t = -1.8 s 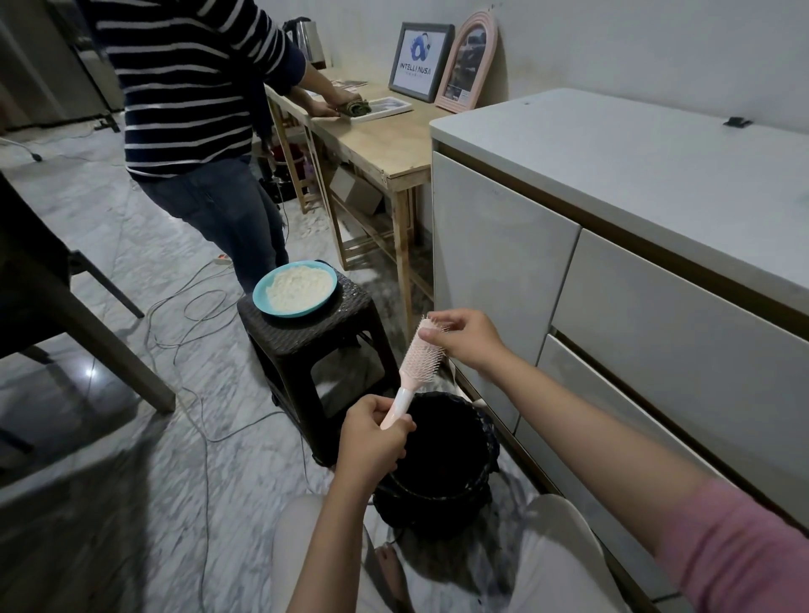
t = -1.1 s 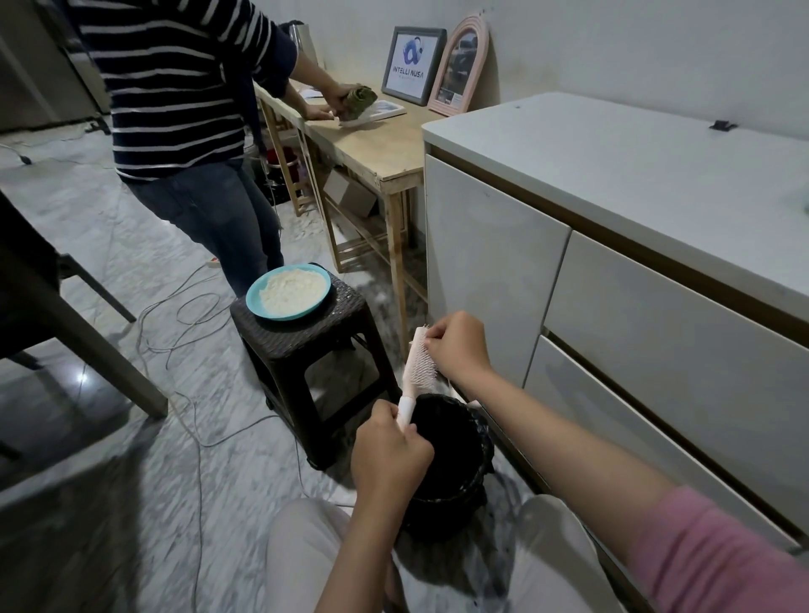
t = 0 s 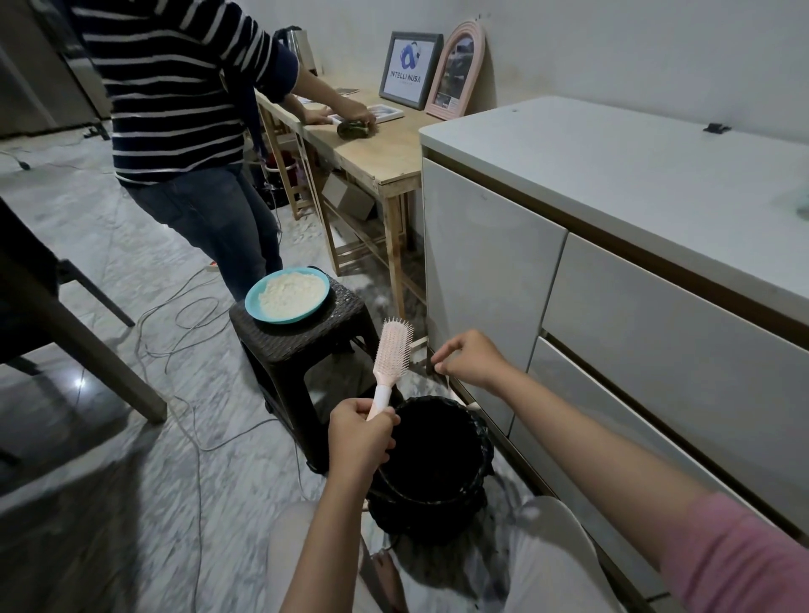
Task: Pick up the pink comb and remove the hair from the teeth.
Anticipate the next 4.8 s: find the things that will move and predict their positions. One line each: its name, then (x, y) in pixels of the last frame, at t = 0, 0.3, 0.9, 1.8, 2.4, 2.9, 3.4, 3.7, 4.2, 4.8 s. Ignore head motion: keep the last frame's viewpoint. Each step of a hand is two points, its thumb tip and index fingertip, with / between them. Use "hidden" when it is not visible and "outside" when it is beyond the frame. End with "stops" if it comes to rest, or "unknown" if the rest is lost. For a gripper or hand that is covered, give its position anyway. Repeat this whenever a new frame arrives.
pink hairbrush: (386, 375) (396, 375) (367, 375) (369, 374) (397, 366) (397, 375) (369, 377) (393, 372) (396, 361) (392, 369)
left hand: (390, 410)/(385, 407) (399, 411)/(396, 408) (375, 411)/(379, 413) (377, 407)/(377, 408) (405, 404)/(396, 398) (404, 411)/(411, 406) (383, 410)/(380, 407) (411, 406)/(401, 403) (406, 402)/(400, 401) (397, 409)/(391, 405)
right hand: (440, 365)/(435, 360) (417, 370)/(410, 360) (437, 343)/(431, 351) (455, 358)/(451, 342) (401, 351)/(417, 343) (414, 352)/(414, 345) (454, 361)/(443, 343) (392, 367)/(412, 341) (390, 344)/(411, 331) (412, 336)/(420, 346)

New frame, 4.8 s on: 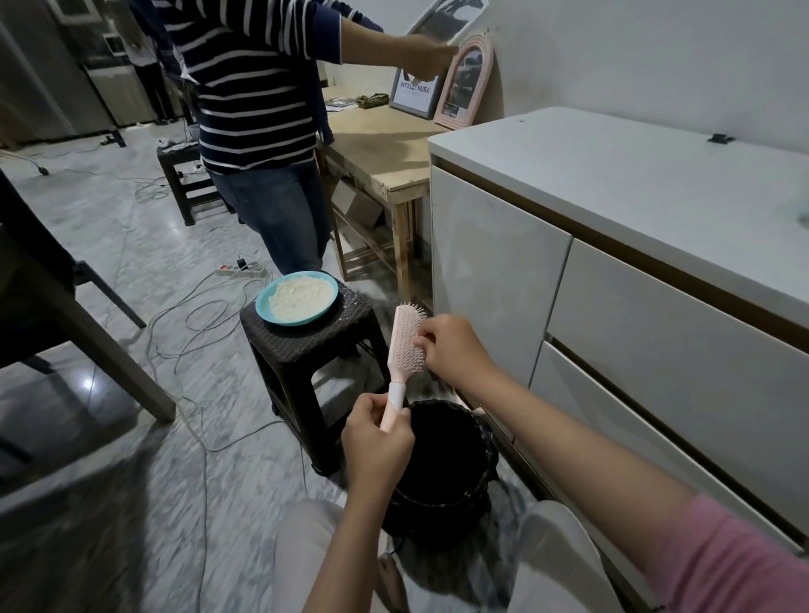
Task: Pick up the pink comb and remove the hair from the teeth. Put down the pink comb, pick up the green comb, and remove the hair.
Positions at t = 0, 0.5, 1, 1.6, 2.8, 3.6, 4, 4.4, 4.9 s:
pink hairbrush: (399, 369) (391, 374) (409, 376) (411, 373) (409, 388) (531, 186) (707, 154) (763, 165) (766, 160)
left hand: (404, 407)/(398, 403) (395, 412)/(389, 409) (406, 417)/(404, 412) (411, 413)/(408, 407) (424, 410)/(416, 410) (550, 193)/(532, 183) (712, 154)/(699, 162) (758, 163)/(745, 172) (796, 146)/(760, 143)
right hand: (420, 337)/(427, 347) (458, 319)/(454, 324) (412, 332)/(424, 306) (424, 304)/(424, 304) (416, 348)/(419, 350) (548, 133)/(555, 143) (748, 115)/(748, 115) (803, 123)/(789, 125) outside

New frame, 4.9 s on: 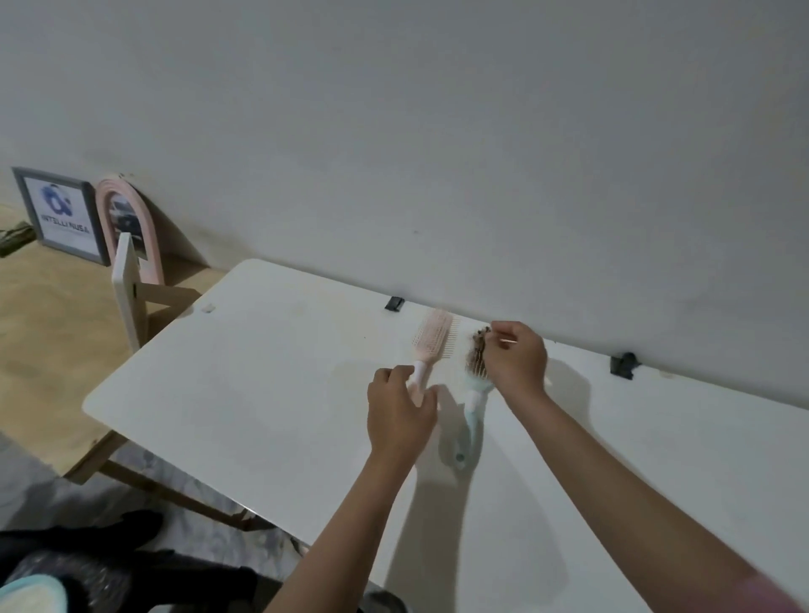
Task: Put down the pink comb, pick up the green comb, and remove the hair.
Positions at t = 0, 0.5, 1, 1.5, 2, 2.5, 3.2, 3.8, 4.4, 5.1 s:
mint green hairbrush: (477, 394) (474, 390) (398, 439) (219, 567) outside outside outside outside outside outside
left hand: (433, 385)/(412, 369) (474, 437)/(460, 437) (425, 505)/(394, 493) outside outside outside outside outside outside outside
right hand: (494, 335)/(493, 327) (486, 379)/(489, 381) (398, 415)/(402, 405) (195, 561)/(206, 537) outside outside outside outside outside outside

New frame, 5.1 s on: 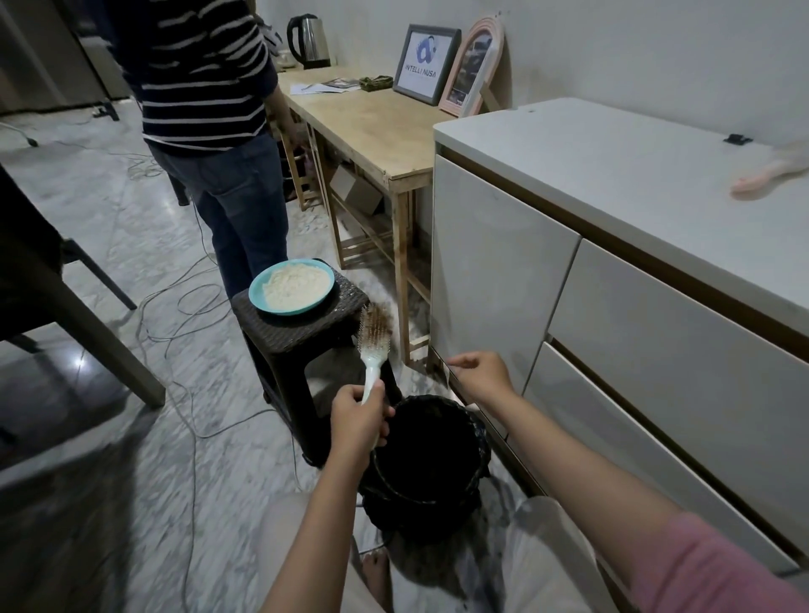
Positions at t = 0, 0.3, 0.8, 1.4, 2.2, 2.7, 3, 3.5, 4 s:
mint green hairbrush: (373, 363) (397, 361) (396, 364) (310, 387) (361, 364) (411, 373) (412, 371) (373, 372) (347, 367)
left hand: (378, 380)/(376, 394) (401, 381)/(396, 396) (398, 384)/(400, 402) (324, 392)/(340, 406) (367, 384)/(366, 399) (413, 397)/(408, 411) (411, 397)/(407, 413) (377, 391)/(382, 409) (356, 385)/(358, 406)
right hand: (451, 371)/(444, 363) (405, 338)/(419, 334) (421, 334)/(429, 345) (499, 335)/(502, 346) (469, 363)/(461, 345) (434, 335)/(438, 333) (449, 339)/(452, 340) (471, 340)/(471, 343) (481, 353)/(476, 350)

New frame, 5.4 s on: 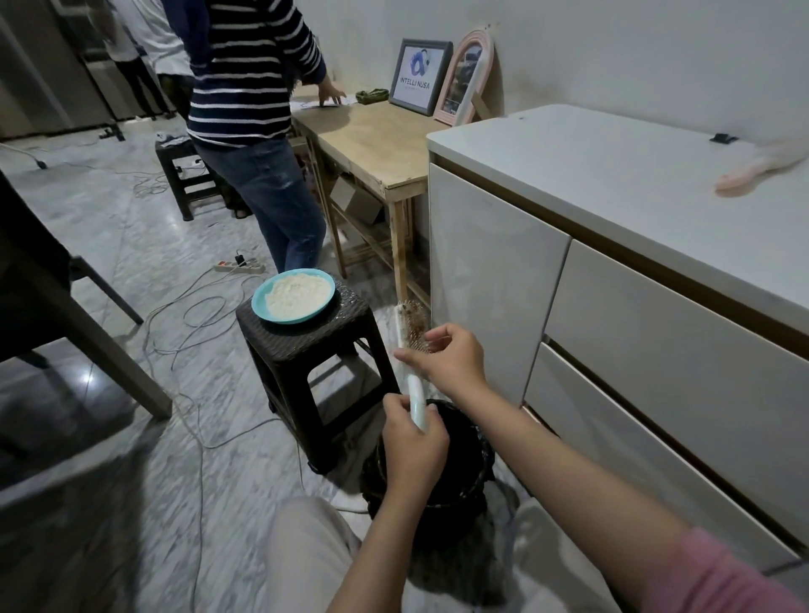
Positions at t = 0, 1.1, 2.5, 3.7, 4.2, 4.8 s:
mint green hairbrush: (413, 372) (390, 375) (358, 373) (412, 366) (395, 370) (324, 382)
left hand: (432, 403)/(420, 409) (401, 405)/(393, 410) (372, 400)/(370, 410) (421, 403)/(415, 406) (408, 400)/(410, 409) (347, 396)/(346, 399)
right hand: (394, 350)/(424, 340) (422, 345)/(427, 338) (475, 354)/(462, 344) (418, 337)/(419, 335) (416, 362)/(417, 362) (456, 368)/(459, 365)

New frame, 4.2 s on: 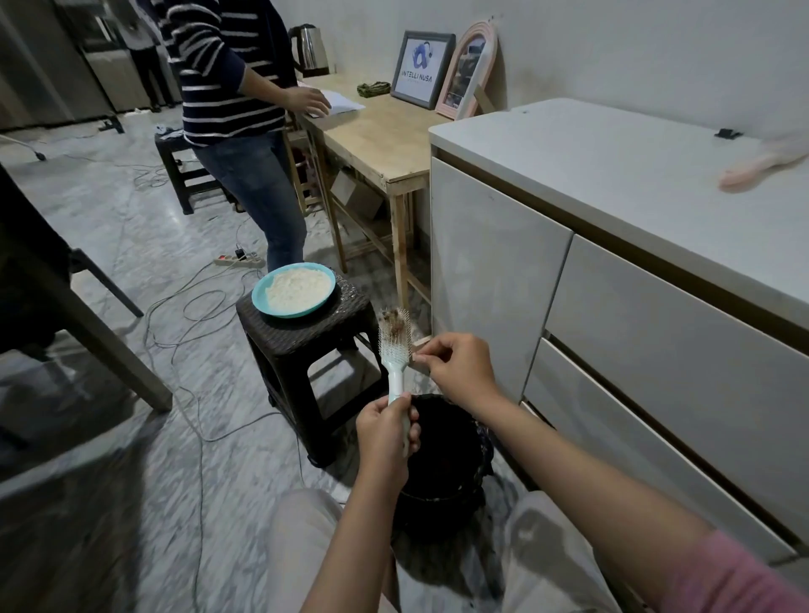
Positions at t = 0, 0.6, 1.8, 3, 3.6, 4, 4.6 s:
mint green hairbrush: (396, 364) (324, 375) (302, 373) (420, 367) (418, 370) (328, 391) (353, 367)
left hand: (408, 393)/(410, 403) (347, 390)/(346, 392) (324, 392)/(325, 397) (424, 401)/(417, 408) (424, 403)/(423, 407) (348, 410)/(348, 416) (368, 393)/(367, 400)
right hand: (416, 356)/(417, 356) (457, 362)/(459, 359) (491, 366)/(498, 362) (427, 325)/(433, 329) (441, 341)/(443, 345) (467, 346)/(471, 346) (466, 351)/(453, 344)

